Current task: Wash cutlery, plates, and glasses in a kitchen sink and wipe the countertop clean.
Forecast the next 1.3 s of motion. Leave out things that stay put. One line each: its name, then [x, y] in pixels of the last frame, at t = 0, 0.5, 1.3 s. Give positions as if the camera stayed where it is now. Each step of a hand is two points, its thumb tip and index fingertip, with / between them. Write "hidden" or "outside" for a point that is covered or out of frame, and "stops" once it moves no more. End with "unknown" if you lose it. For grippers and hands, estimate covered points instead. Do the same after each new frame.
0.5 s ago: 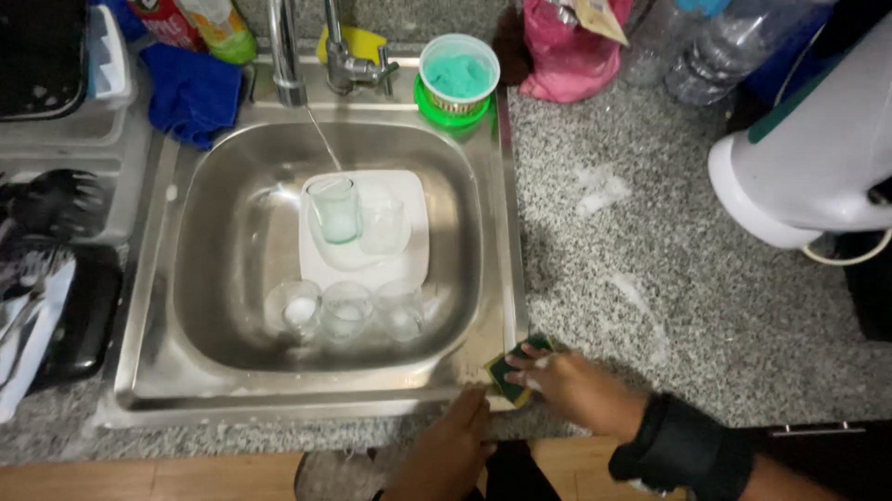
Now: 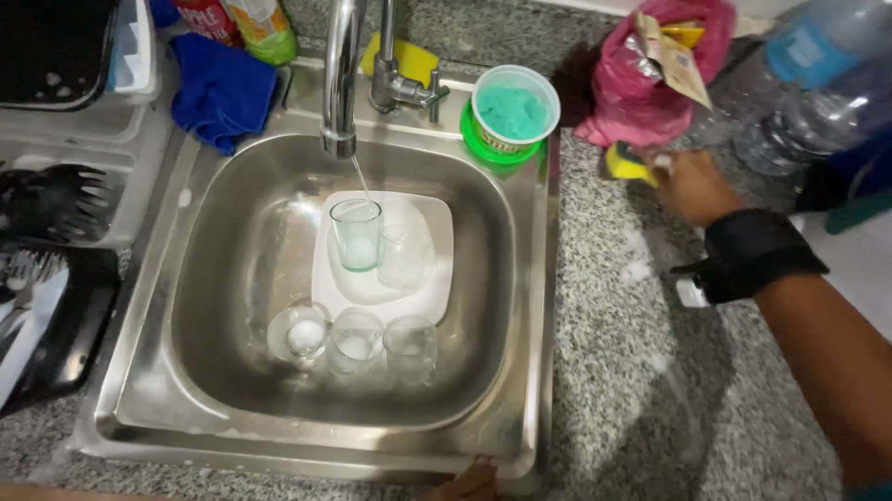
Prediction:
yellow and green sponge: [630, 164] [626, 200] [650, 375]
right hand: [649, 176]/[630, 153] [651, 213]/[627, 199] [666, 394]/[643, 367]

